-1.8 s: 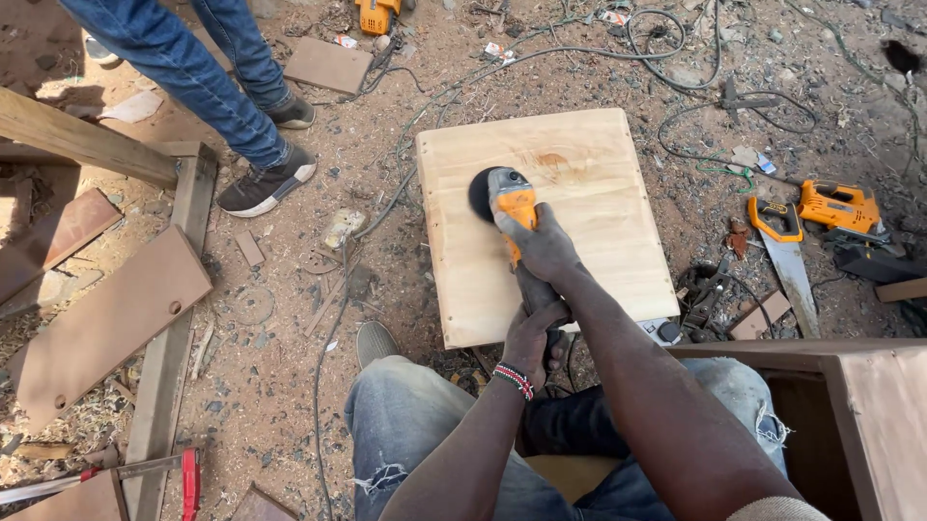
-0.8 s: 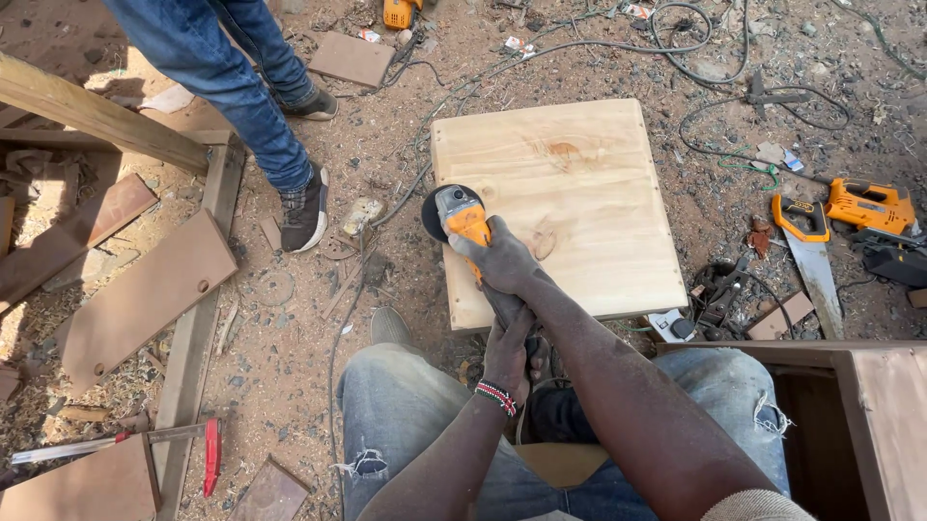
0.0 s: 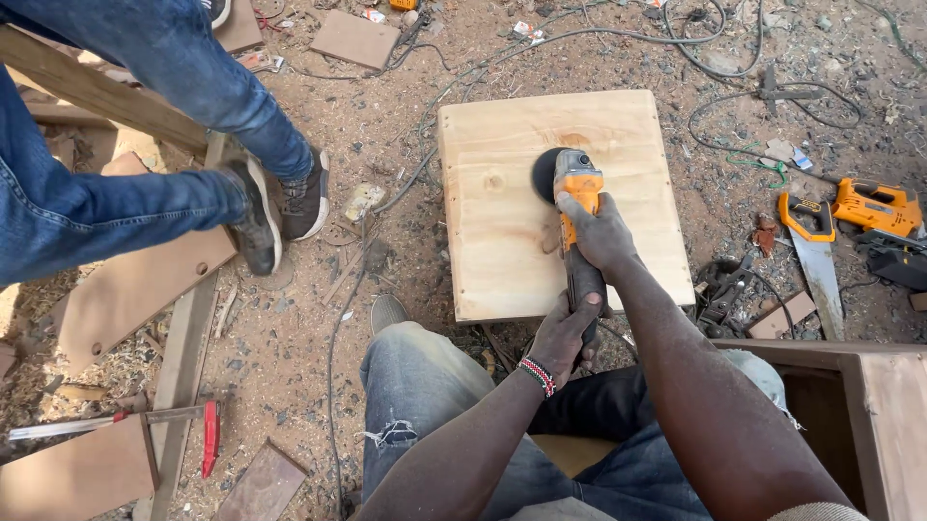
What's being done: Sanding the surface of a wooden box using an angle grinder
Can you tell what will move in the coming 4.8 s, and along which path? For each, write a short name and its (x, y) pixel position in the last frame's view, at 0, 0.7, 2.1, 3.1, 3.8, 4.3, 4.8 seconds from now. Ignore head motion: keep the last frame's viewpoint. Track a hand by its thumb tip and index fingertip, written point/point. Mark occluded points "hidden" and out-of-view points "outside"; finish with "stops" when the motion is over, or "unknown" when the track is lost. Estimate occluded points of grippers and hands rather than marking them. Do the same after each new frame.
orange and black angle grinder: (579, 210) (492, 234) (509, 222) (488, 219) (658, 204) (599, 212) (461, 227)
left hand: (596, 293)/(597, 297) (543, 306)/(546, 319) (560, 298)/(548, 297) (537, 298)/(524, 300) (678, 289)/(666, 287) (627, 294)/(613, 293) (514, 303)/(499, 303)
right hand: (560, 194)/(578, 211) (477, 223)/(498, 228) (490, 216)/(511, 222) (469, 215)/(492, 221) (629, 184)/(639, 206) (579, 196)/(595, 214) (439, 219)/(460, 225)

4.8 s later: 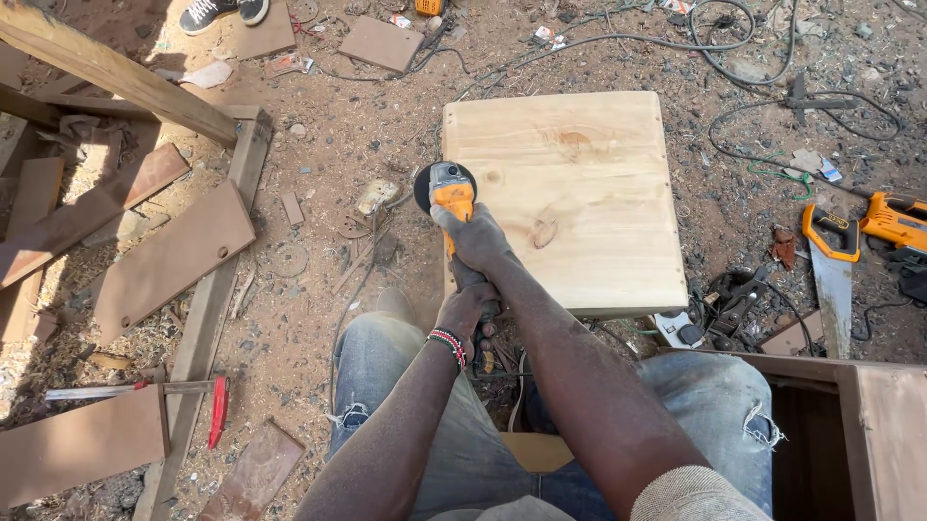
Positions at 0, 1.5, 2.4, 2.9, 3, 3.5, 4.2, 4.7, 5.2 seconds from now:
orange and black angle grinder: (456, 217) (465, 213) (506, 205) (533, 216) (596, 217) (585, 225) (540, 226) (635, 245) (481, 216)
left hand: (503, 293)/(492, 294) (510, 288)/(500, 290) (538, 288)/(529, 289) (561, 302)/(553, 301) (615, 305)/(604, 305) (608, 315)/(593, 310) (571, 317)/(557, 312) (644, 342)/(635, 333) (525, 292)/(519, 291)
right hand: (434, 208)/(458, 217) (447, 205)/(470, 216) (491, 196)/(510, 209) (511, 207)/(534, 222) (579, 206)/(597, 224) (571, 214)/(586, 232) (520, 219)/(545, 233) (615, 230)/(633, 253) (467, 214)/(492, 215)

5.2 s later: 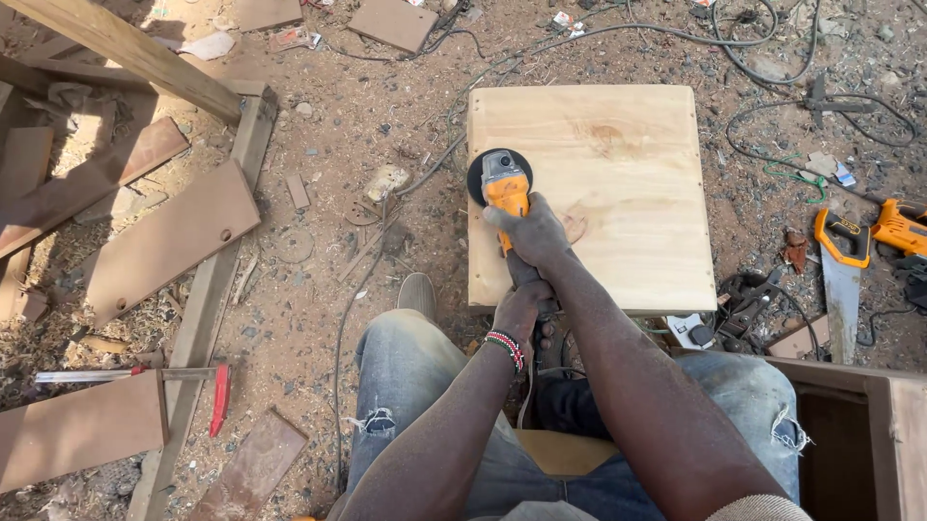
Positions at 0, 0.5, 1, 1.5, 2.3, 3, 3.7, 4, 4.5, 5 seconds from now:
orange and black angle grinder: (508, 210) (690, 173) (553, 170) (544, 142) (578, 129) (725, 115) (523, 104) (636, 100) (643, 114) (589, 119)
left hand: (553, 290)/(544, 289) (708, 259)/(698, 263) (602, 251)/(596, 253) (598, 288)/(575, 259) (571, 305)/(598, 283) (570, 306)/(603, 290) (566, 304)/(598, 285) (558, 304)/(597, 289) (560, 306)/(600, 286) (551, 306)/(597, 287)
right hand: (495, 208)/(519, 210) (666, 153)/(674, 171) (539, 164)/(560, 173) (509, 142)/(548, 135) (543, 114)/(581, 121) (700, 86)/(727, 113) (484, 89)/(515, 89) (600, 81)/(624, 95) (610, 92)/(646, 107) (554, 107)/(589, 112)

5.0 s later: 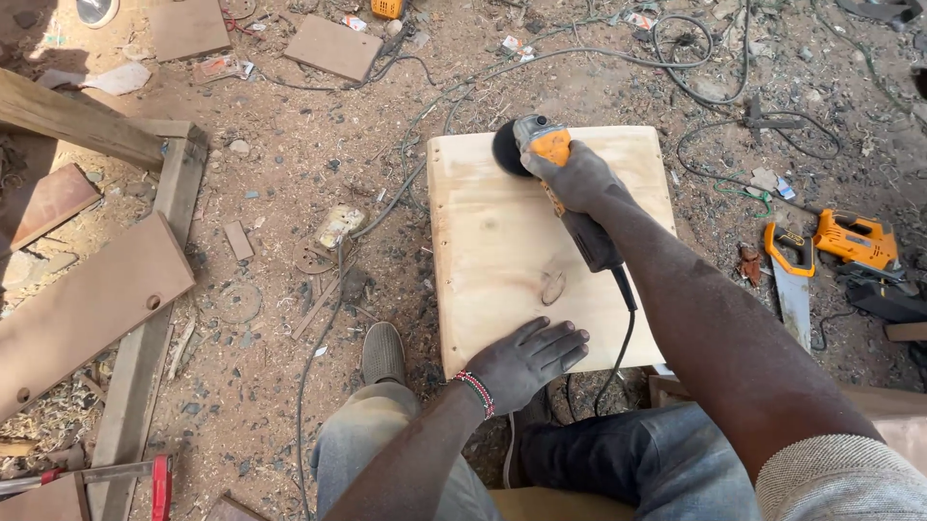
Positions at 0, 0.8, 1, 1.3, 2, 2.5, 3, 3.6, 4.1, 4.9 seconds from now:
orange and black angle grinder: (558, 171) (662, 179) (541, 183) (498, 183) (697, 180) (594, 188) (525, 198) (695, 205) (642, 209) (583, 224)
right hand: (520, 161)/(556, 161) (629, 157)/(655, 170) (507, 170)/(541, 175) (464, 175)/(501, 167) (672, 157)/(697, 169) (563, 172)/(596, 183) (495, 192)/(529, 184) (660, 187)/(689, 194) (605, 185)/(638, 200) (550, 217)/(585, 212)

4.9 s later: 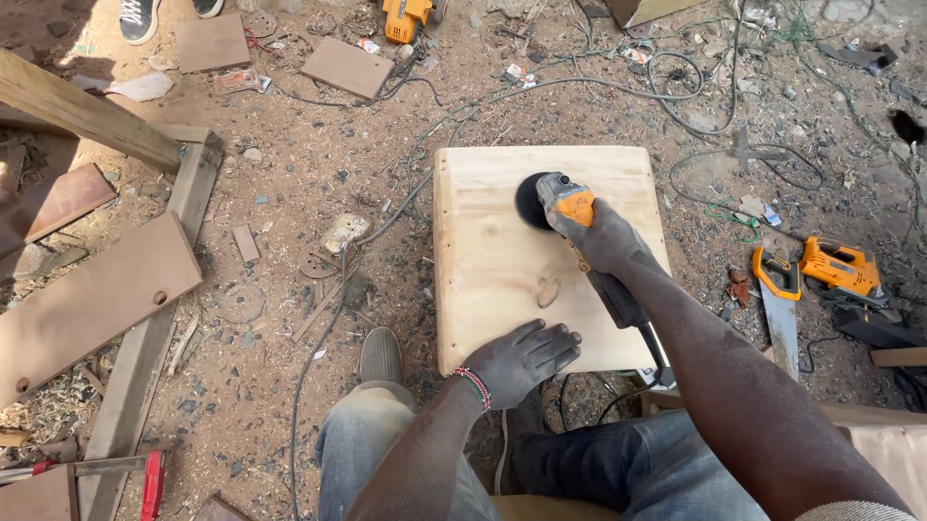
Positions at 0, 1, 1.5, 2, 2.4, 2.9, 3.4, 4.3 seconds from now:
orange and black angle grinder: (578, 229) (628, 243) (530, 232) (676, 245) (674, 246) (498, 232) (623, 230) (523, 214)
left hand: (527, 369)/(574, 351) (532, 368)/(572, 350) (546, 369)/(570, 351) stops
right hand: (547, 220)/(580, 218) (597, 223)/(627, 232) (501, 227)/(537, 222) (646, 223)/(674, 230) (651, 222)/(677, 236) (468, 224)/(503, 220) (598, 215)/(625, 222) (489, 204)/(522, 202)

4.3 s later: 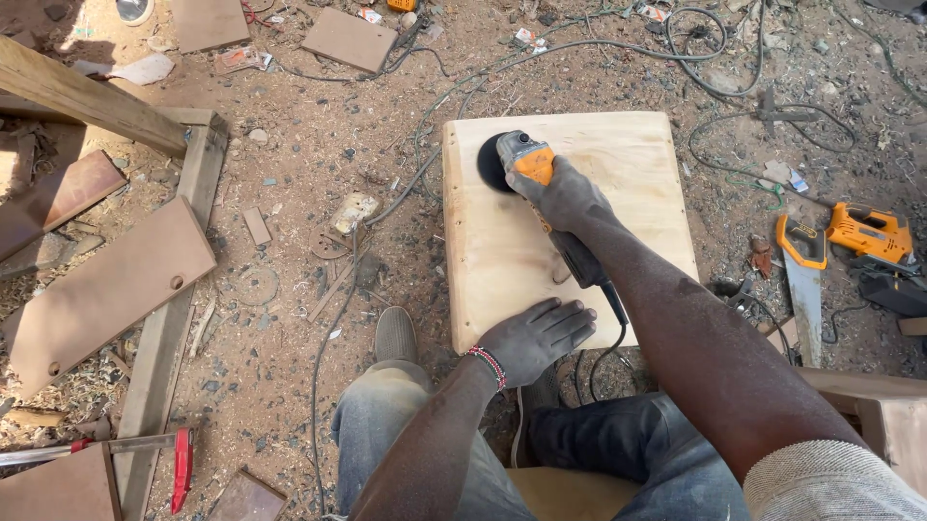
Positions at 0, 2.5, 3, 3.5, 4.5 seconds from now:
orange and black angle grinder: (540, 188) (565, 138) (686, 155) (509, 149) (602, 154)
right hand: (504, 178)/(538, 175) (543, 135)/(538, 135) (668, 134)/(691, 152) (510, 145)/(541, 151) (578, 130)/(579, 152)

